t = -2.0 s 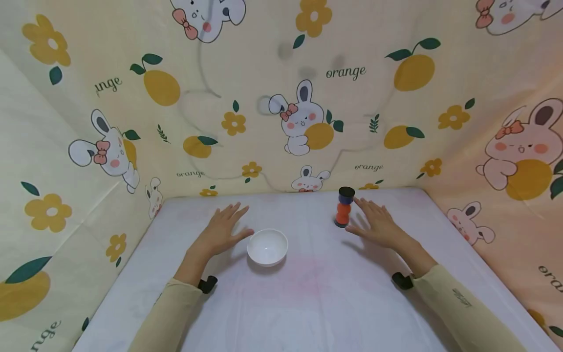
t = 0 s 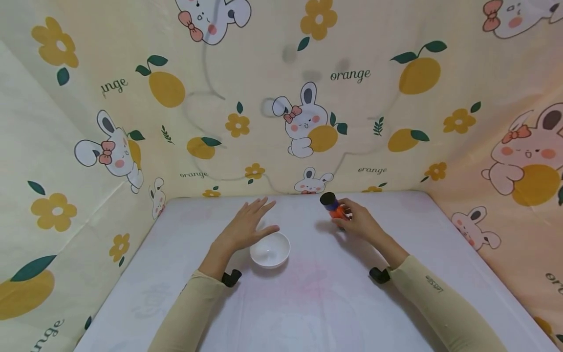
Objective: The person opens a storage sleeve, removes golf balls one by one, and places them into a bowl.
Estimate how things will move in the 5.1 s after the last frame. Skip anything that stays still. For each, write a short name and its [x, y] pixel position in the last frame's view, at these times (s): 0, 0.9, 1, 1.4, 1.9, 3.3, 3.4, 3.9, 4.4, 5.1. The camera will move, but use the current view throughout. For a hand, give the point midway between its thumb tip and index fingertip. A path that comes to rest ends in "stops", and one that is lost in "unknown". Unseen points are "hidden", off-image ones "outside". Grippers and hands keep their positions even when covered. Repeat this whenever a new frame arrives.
clear plastic storage tube: [336, 210] [328, 212] [327, 213] [324, 215] [321, 217] [318, 226] [318, 227] [316, 230] [317, 230] [320, 226]
black tube cap: [328, 198] [314, 203] [312, 205] [307, 209] [301, 212] [295, 220] [295, 221] [293, 226] [293, 226] [297, 220]
blue golf ball: [332, 205] [320, 208] [318, 209] [314, 212] [309, 215] [304, 223] [304, 224] [302, 228] [303, 228] [306, 222]
orange golf ball: [337, 211] [329, 214] [329, 214] [325, 216] [322, 218] [318, 226] [318, 227] [317, 230] [317, 230] [320, 226]
orange golf ball: [343, 216] [339, 218] [339, 219] [336, 220] [333, 222] [331, 230] stops
left hand: [282, 215] [291, 214] [291, 214] [295, 213] [301, 214] [302, 222] [303, 222] [303, 228] [305, 228] [302, 222]
right hand: [340, 212] [331, 216] [331, 217] [327, 218] [323, 220] [319, 230] [319, 231] [318, 233] [319, 233] [322, 230]

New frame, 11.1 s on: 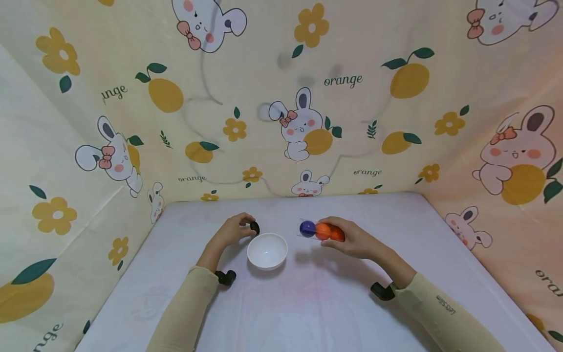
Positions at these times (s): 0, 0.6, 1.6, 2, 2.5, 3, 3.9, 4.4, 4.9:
left hand: [260, 226] [259, 222] [287, 221] [297, 227] [301, 233] stops

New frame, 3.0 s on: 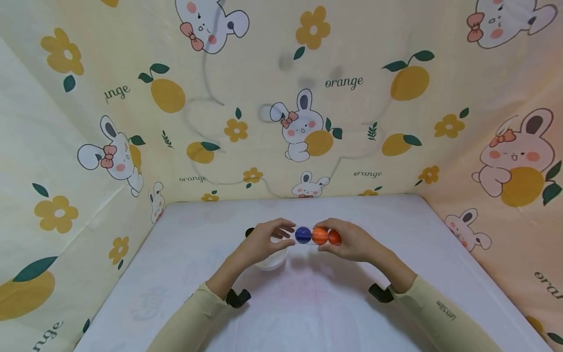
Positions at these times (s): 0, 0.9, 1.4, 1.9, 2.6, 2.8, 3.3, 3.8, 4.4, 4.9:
blue golf ball: [303, 235] [303, 236] [303, 235] [303, 235] [302, 233] [302, 232] [301, 231] [292, 230] [287, 230] [279, 235]
orange golf ball: [319, 236] [320, 235] [320, 235] [319, 234] [319, 232] [319, 230] [318, 229] [308, 229] stops
orange golf ball: [334, 237] [335, 235] [335, 234] [335, 234] [335, 231] [334, 229] [333, 227] [325, 228] stops
left hand: [301, 235] [300, 236] [301, 236] [301, 235] [301, 234] [300, 233] [299, 232] [298, 231] [294, 230] [286, 237]

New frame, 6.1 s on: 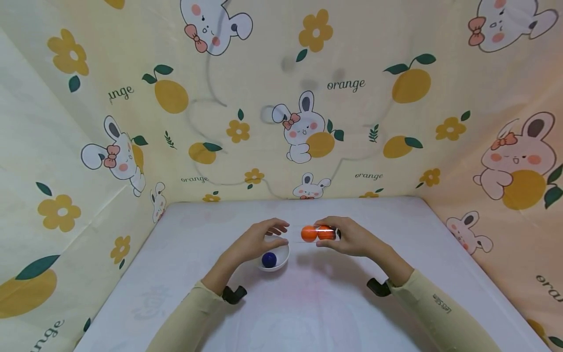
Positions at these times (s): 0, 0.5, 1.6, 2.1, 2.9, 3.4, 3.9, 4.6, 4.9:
orange golf ball: [309, 234] [307, 234] [292, 235] [288, 234] [279, 240] [278, 243] [279, 255] stops
orange golf ball: [325, 233] [323, 232] [308, 235] stops
left hand: [294, 235] [297, 235] [298, 237] [294, 236] [286, 241] [285, 243] [285, 242] [293, 239] [296, 240]

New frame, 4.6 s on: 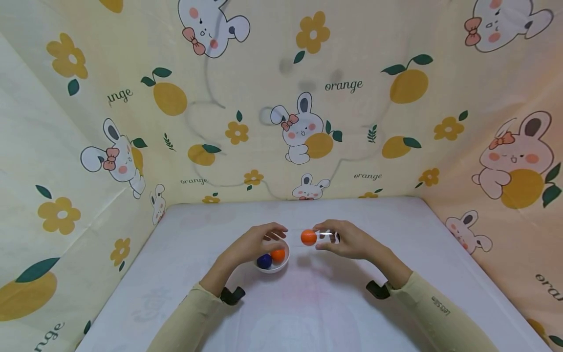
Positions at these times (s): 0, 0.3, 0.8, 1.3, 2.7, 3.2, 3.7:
orange golf ball: [309, 238] [308, 237] [308, 237] [309, 237] [289, 236] [278, 235] [273, 238]
left hand: [292, 240] [295, 240] [297, 239] [298, 239] [296, 238] [286, 237] [280, 240]

